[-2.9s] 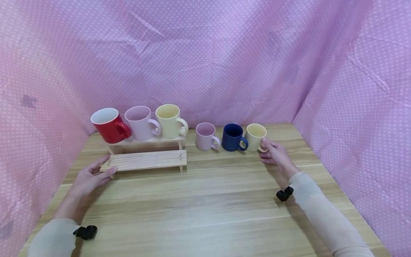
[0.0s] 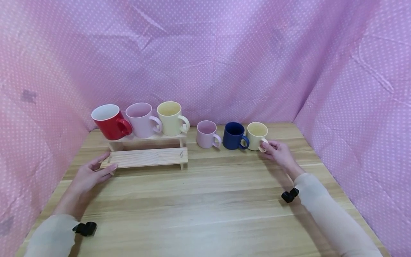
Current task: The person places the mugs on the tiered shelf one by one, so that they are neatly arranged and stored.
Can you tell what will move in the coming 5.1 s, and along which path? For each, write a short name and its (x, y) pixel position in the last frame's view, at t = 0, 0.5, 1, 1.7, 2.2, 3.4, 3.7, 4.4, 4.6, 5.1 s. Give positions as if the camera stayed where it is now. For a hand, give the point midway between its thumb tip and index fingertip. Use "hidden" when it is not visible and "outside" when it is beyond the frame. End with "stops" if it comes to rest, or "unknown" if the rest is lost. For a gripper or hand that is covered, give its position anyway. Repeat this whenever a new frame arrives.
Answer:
pale yellow mug: (257, 136) (266, 127) (248, 126) (176, 135) (133, 145) (113, 152) stops
left hand: (108, 161) (106, 162) (101, 163) (101, 162) (101, 162) (98, 164) stops
right hand: (262, 144) (272, 137) (259, 140) (186, 147) (141, 156) (117, 161) (116, 162) (117, 162) (117, 162) (121, 162)

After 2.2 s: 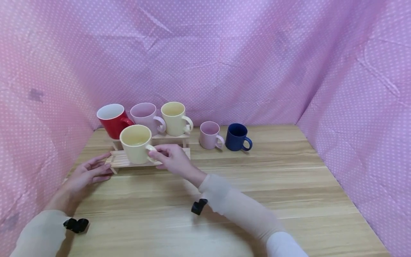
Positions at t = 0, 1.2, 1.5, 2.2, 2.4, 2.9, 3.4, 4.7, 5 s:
pale yellow mug: (137, 144) (117, 151) stops
right hand: (145, 155) (122, 160) (121, 160) (121, 161) (121, 161) (126, 161) (139, 161) (237, 132) (248, 133)

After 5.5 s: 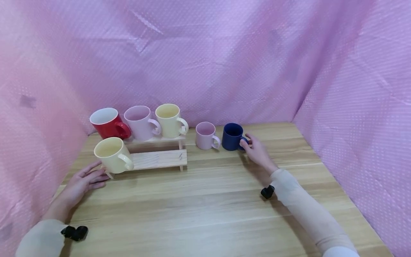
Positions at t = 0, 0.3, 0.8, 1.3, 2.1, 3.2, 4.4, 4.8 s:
dark blue mug: (232, 137) (233, 137) (232, 138) (232, 137) (233, 137) (232, 137) (204, 145) (182, 150)
right hand: (242, 137) (241, 137) (240, 140) (240, 142) (240, 141) (240, 140) (217, 147) (194, 151)

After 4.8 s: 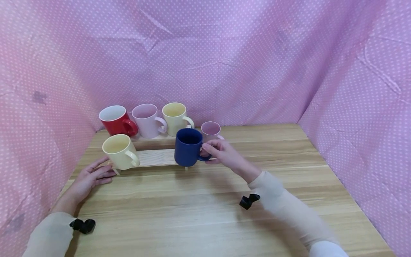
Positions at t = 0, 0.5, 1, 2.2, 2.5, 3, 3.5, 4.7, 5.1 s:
dark blue mug: (189, 147) (170, 148) (160, 149) (151, 150) stops
right hand: (200, 149) (180, 150) (169, 150) (159, 153) (158, 152) (157, 152) (158, 152) (221, 128) (217, 137)

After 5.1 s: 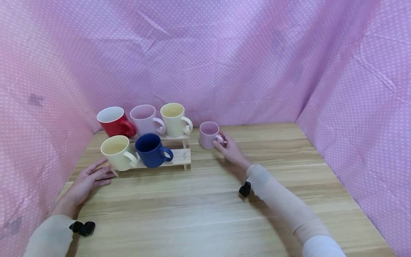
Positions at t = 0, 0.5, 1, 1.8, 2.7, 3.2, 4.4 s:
pink mug: (209, 135) (209, 135) (209, 135) (208, 134) (205, 142) (187, 149) (179, 149)
right hand: (215, 137) (216, 136) (217, 139) (213, 139) (214, 145) (197, 152) (187, 152)

